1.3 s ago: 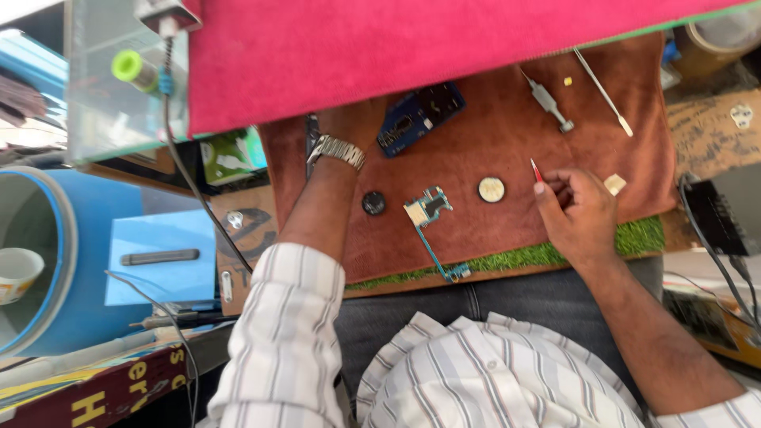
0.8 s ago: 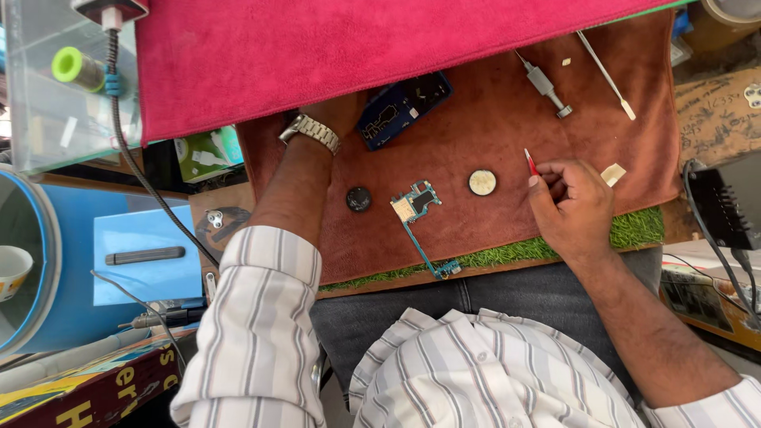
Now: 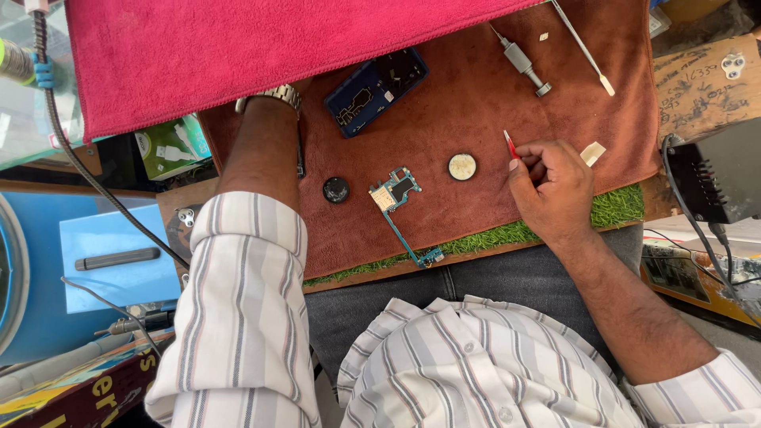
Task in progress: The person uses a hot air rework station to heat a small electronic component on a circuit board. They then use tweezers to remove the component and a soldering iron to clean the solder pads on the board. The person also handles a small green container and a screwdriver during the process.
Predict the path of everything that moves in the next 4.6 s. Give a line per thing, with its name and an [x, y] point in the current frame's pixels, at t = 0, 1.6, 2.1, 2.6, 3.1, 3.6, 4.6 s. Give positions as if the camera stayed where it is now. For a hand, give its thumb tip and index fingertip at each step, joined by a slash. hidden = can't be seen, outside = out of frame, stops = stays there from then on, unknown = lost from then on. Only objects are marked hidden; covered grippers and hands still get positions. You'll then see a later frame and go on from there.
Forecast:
red tweezers: [514, 151] [519, 172] stops
right hand: [515, 161]/[519, 156] [553, 198]/[566, 176] [556, 199]/[570, 177] [550, 196]/[562, 175] [550, 193]/[562, 173] stops

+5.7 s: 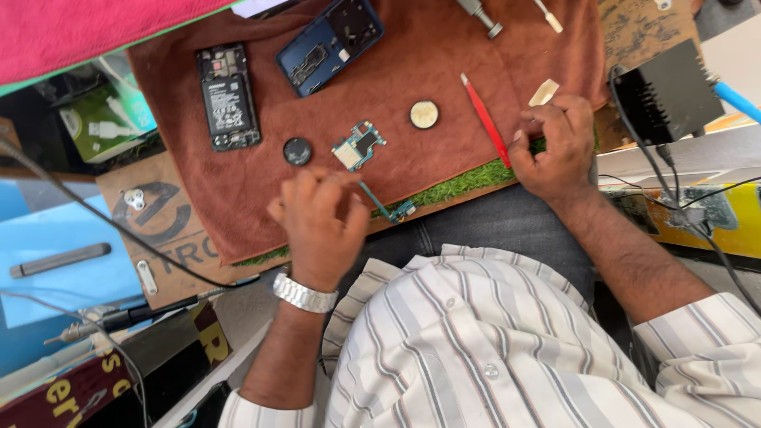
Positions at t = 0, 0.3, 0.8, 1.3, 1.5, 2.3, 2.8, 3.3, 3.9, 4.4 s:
blue soldering iron: [735, 99] [735, 99] [735, 99] outside outside outside [719, 134] [756, 110] [586, 171] [547, 179]
thin metal spatula: [545, 11] [545, 11] [545, 11] [545, 11] [545, 11] [545, 11] [545, 11] outside [487, 129] [486, 130]
left hand: [354, 198]/[356, 175] [403, 234]/[399, 212] [415, 216]/[407, 193] [414, 219]/[403, 196] [413, 219]/[402, 196] [417, 217]/[407, 193] [489, 93]/[484, 80] outside [467, 152]/[466, 143] [468, 150]/[462, 149]
right hand: [524, 132]/[531, 112] [524, 130]/[529, 115] [654, 118]/[663, 119] outside outside outside [691, 120]/[702, 121] outside/[747, 115] [555, 168]/[576, 158] [522, 176]/[539, 166]

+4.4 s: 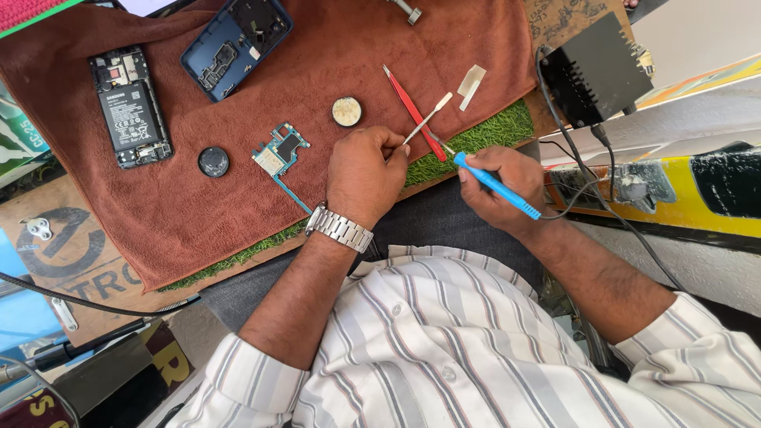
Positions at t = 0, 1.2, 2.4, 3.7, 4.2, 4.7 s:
blue soldering iron: [482, 175] [519, 153] [502, 149] [584, 143] [555, 155] [446, 198]
thin metal spatula: [417, 128] [422, 129] [419, 131] [457, 71] [447, 52] [447, 52]
left hand: [406, 149]/[400, 148] [407, 154]/[400, 152] [405, 153]/[399, 154] [450, 86]/[441, 85] [380, 113]/[374, 99] [329, 257]/[315, 234]
right hand: [461, 171]/[475, 160] [502, 142]/[505, 147] [498, 140]/[498, 140] [567, 149]/[578, 127] [546, 146]/[551, 137] [440, 201]/[448, 190]

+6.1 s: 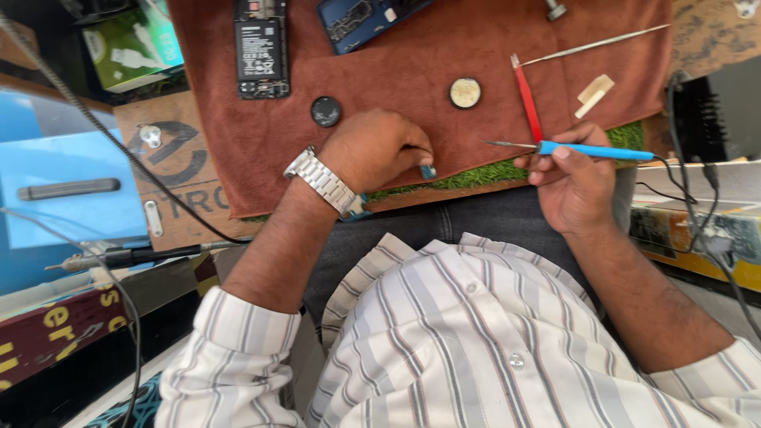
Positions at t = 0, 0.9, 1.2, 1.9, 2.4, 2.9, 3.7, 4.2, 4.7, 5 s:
blue soldering iron: [573, 150] [557, 134] [563, 132] [441, 170] [547, 142] [551, 151] [526, 173] [559, 144] [525, 149] [526, 146]
phone circuit board: [392, 182] [334, 160] stops
green solder wire spool: hidden hidden hidden hidden [415, 128] [463, 147] [460, 184] [419, 147] stops
left hand: [423, 160]/[422, 158] [353, 91]/[326, 96] unknown
right hand: [559, 149]/[565, 149] [555, 142]/[556, 147] [554, 135]/[553, 136] [418, 201]/[419, 176] [573, 131]/[542, 124] [496, 182]/[523, 154] [481, 186]/[501, 175] [549, 141]/[539, 131] [512, 144]/[515, 137] [515, 138]/[518, 139]

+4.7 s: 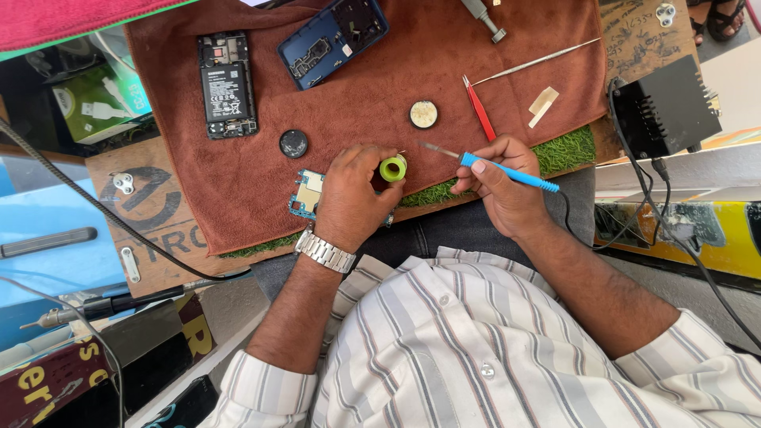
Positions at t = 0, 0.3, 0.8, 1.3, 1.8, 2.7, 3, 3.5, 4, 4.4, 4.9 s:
blue soldering iron: [492, 168] [493, 165] [488, 166] [488, 166] [488, 167] [488, 167] [487, 168] [594, 164] outside [755, 143] [744, 136]
green solder wire spool: [392, 169] [391, 170] [393, 171] [393, 170] [393, 171] [393, 169] [393, 169] [399, 165] [403, 154] stops
left hand: [400, 181]/[392, 156] [397, 181]/[391, 159] [397, 182]/[392, 159] [397, 180]/[392, 159] [398, 180]/[393, 159] [398, 178]/[393, 159] [398, 178]/[392, 158] [404, 178]/[400, 155] [410, 168]/[403, 145] [411, 165]/[402, 142] [416, 167]/[407, 146]
right hand: [480, 163]/[482, 157] [482, 158]/[485, 158] [477, 156]/[481, 159] [477, 156]/[479, 159] [476, 158]/[477, 160] [474, 161]/[474, 160] [472, 162]/[473, 160] [581, 175]/[588, 150] outside [712, 147]/[732, 129] [716, 135]/[717, 125]

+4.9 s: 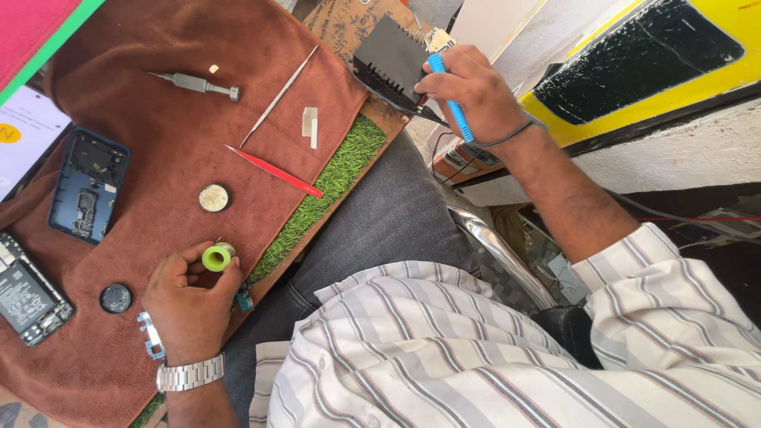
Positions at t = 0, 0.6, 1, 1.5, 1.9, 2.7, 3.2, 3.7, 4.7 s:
blue soldering iron: [445, 83] [342, 180] [298, 220] [294, 220] [294, 220] [294, 224] [293, 225] [293, 228] [292, 220]
green solder wire spool: [218, 257] [211, 269] stops
left hand: [233, 262]/[212, 252] [225, 275]/[204, 262] [222, 275]/[202, 265] [225, 277]/[206, 266] stops
right hand: [430, 92]/[421, 87] [329, 192]/[328, 177] [283, 230]/[286, 220] [281, 227]/[285, 221] [281, 227]/[284, 221] [280, 232]/[281, 224] [278, 235]/[280, 225] [279, 237]/[278, 227] [277, 229]/[275, 220]

